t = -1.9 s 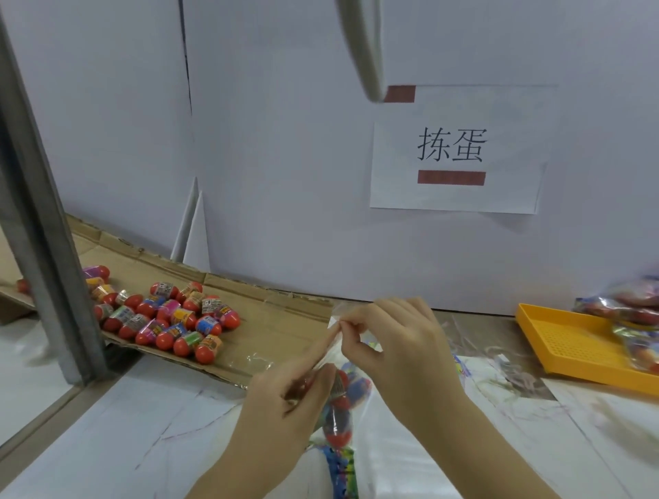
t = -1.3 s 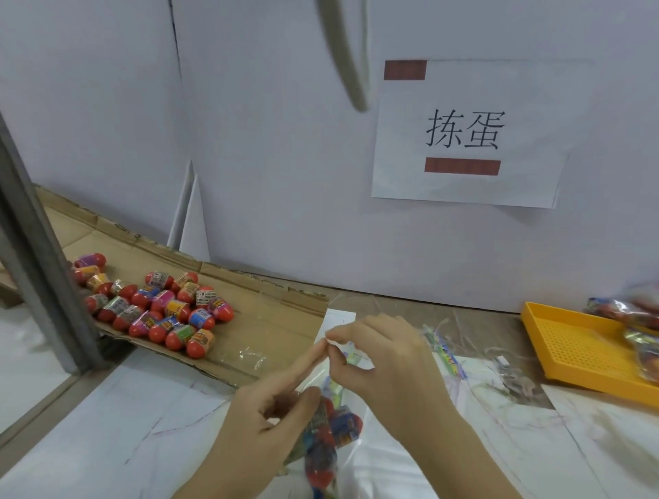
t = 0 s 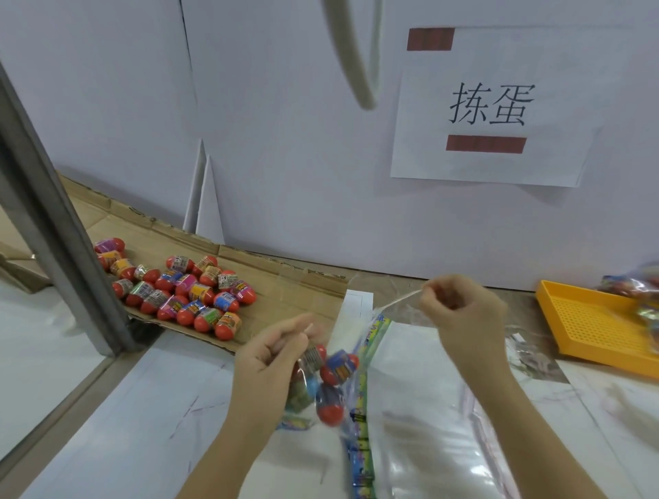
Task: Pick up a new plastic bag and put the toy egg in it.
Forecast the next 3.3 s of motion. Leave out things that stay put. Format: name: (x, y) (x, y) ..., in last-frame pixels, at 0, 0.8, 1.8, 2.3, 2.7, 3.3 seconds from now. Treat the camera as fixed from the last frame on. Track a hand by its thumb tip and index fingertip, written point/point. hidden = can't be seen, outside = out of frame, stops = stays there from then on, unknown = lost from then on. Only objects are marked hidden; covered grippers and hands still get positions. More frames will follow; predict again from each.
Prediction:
clear plastic bag of red and blue toy eggs: (324, 379) (282, 365) (324, 394) (322, 382) (318, 380) (313, 381)
left hand: (301, 341)/(313, 322) (262, 325)/(261, 329) (303, 355)/(312, 343) (292, 349)/(299, 347) (281, 343)/(285, 341) (275, 345)/(284, 331)
right hand: (422, 294)/(423, 296) (475, 307)/(457, 308) (327, 341)/(328, 344) (346, 344)/(338, 341) (348, 337)/(339, 326) (350, 337)/(343, 326)

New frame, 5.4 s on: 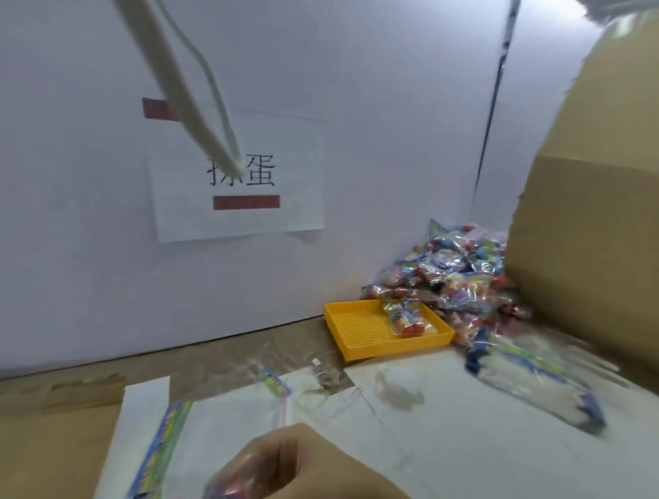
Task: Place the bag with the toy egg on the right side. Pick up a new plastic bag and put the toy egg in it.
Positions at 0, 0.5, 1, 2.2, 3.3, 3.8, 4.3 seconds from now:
clear plastic bag with colorful header: hidden hidden (215, 498) outside outside outside outside

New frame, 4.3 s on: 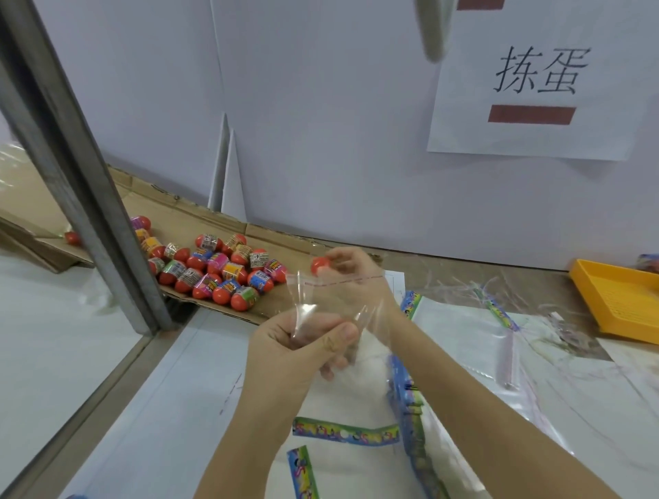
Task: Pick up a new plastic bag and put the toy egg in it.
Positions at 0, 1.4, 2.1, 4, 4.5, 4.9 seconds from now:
clear plastic bag with colorful header: (343, 355) (365, 367) (373, 360) (280, 310) (332, 317) (353, 328)
red toy egg with orange label: (323, 266) (370, 303) (372, 303) (291, 344) (326, 348) (342, 362)
red toy egg with pink label: (275, 271) (275, 271) (275, 271) hidden (411, 233) (383, 285)
left hand: (355, 336)/(356, 321) (395, 360)/(350, 279) (364, 332)/(373, 330) (299, 307)/(302, 293) (375, 357)/(353, 293) (388, 378)/(372, 324)
right hand: (320, 271)/(321, 267) (360, 311)/(369, 289) (366, 312)/(366, 287) (288, 271)/(284, 262) (418, 230)/(409, 206) (381, 263)/(371, 260)

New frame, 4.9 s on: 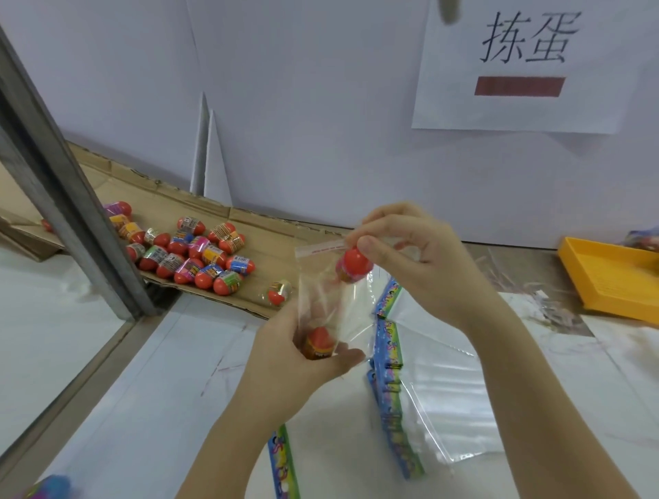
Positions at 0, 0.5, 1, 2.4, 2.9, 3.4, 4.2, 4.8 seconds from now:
clear plastic bag with colorful header: (332, 309) (331, 308) (335, 316) (312, 298) (268, 281) (284, 275) (339, 306) (333, 308)
red toy egg with orange label: (319, 343) (318, 339) (318, 340) (293, 315) (252, 304) (271, 308) (315, 336) (316, 338)
red toy egg with pink label: (354, 263) (334, 298) (349, 326) (326, 314) (287, 286) (308, 298) (350, 324) (350, 326)
red toy egg with green label: (228, 283) (228, 283) (228, 283) (228, 283) (228, 283) (337, 210) (337, 256) (345, 259)
left hand: (364, 357)/(346, 303) (364, 349)/(346, 296) (369, 347)/(355, 296) (339, 319)/(331, 282) (309, 298)/(282, 264) (310, 303)/(284, 248) (360, 345)/(330, 285) (366, 344)/(333, 274)
right hand: (354, 241)/(342, 238) (330, 282)/(336, 282) (315, 286)/(335, 301) (325, 298)/(319, 266) unknown

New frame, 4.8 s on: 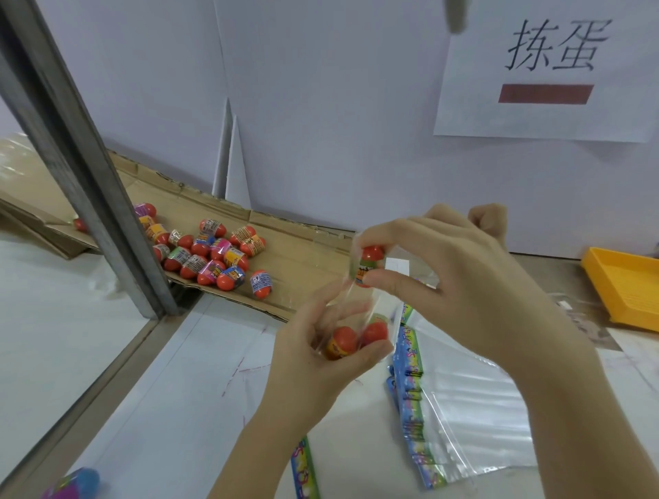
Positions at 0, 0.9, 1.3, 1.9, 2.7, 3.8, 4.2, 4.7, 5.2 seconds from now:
clear plastic bag with colorful header: (358, 314) (335, 304) (307, 297) (337, 300) (348, 321) (353, 310) (352, 313) (343, 294) (351, 305)
red toy egg with orange label: (341, 343) (310, 330) (308, 344) (320, 335) (329, 343) (342, 352) (348, 355) (335, 331) (339, 339)
red toy egg with pink label: (375, 332) (350, 339) (332, 322) (350, 334) hidden (368, 354) (376, 340) (369, 320) (376, 330)
red toy egg with green label: (369, 264) (321, 308) (289, 301) (331, 311) (346, 325) (334, 320) (331, 311) (331, 283) (334, 292)
red toy egg with olive and white label: (322, 297) (322, 297) (374, 326) (388, 228) (363, 285) (366, 299) (374, 299) (366, 274) (365, 294)
left hand: (391, 350)/(358, 280) (351, 301)/(346, 290) (325, 295)/(309, 266) (386, 340)/(341, 281) (380, 335)/(363, 322) (377, 330)/(373, 294) (364, 298)/(363, 287) (317, 292)/(346, 295) (323, 294)/(339, 289)
right hand: (358, 272)/(356, 252) (348, 273)/(318, 281) (356, 337)/(361, 314) (397, 215)/(391, 208) (365, 293)/(343, 274) (361, 304)/(358, 239) (354, 277)/(356, 279) (358, 275)/(355, 258) (342, 277)/(344, 274)

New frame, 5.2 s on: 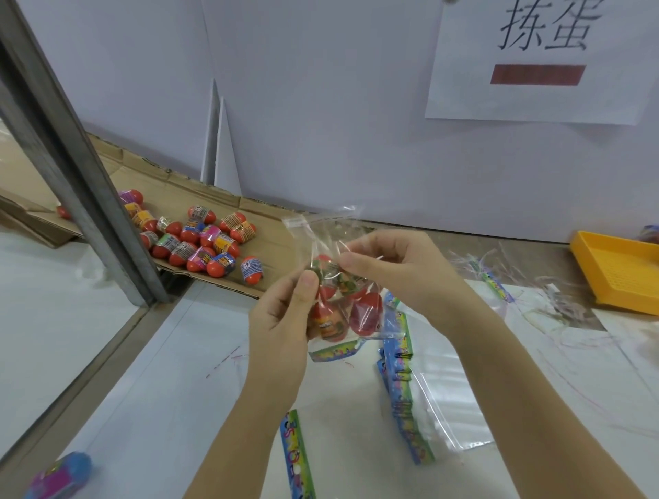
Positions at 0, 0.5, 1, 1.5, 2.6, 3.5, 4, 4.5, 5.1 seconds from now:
clear plastic bag with colorful header: (340, 288) (324, 291) (331, 313) (346, 325) (361, 341) (339, 331) (329, 326) (331, 320) (338, 294)
red toy egg with orange label: (328, 322) (320, 332) (319, 352) hidden (342, 374) (322, 360) (310, 355) (316, 352) (329, 325)
red toy egg with pink label: (366, 313) (357, 320) (349, 345) (349, 355) (369, 374) (355, 355) (345, 348) (351, 345) (367, 313)
red toy egg with green label: (324, 277) (321, 296) (324, 312) hidden (356, 335) (329, 319) (316, 315) (321, 312) (326, 283)
red toy egg with olive and white label: (354, 278) (355, 291) (352, 313) (352, 322) (381, 341) (357, 316) (344, 309) (350, 307) (355, 279)
thin peel-off plastic strip: hidden hidden hidden hidden (350, 264) (422, 248) (450, 264) hidden hidden
left hand: (312, 277)/(328, 273) (312, 277)/(326, 273) (311, 279)/(314, 250) (326, 295)/(321, 256) (343, 301)/(339, 254) (310, 285)/(303, 248) (295, 284)/(286, 247) (297, 277)/(281, 242) (298, 275)/(311, 259)
right hand: (330, 259)/(333, 258) (327, 279)/(332, 276) (328, 254)/(323, 241) (340, 246)/(341, 258) (341, 252)/(341, 258) (443, 239)/(447, 242) (468, 273)/(466, 277) (482, 237)/(473, 215) (358, 259)/(356, 260)

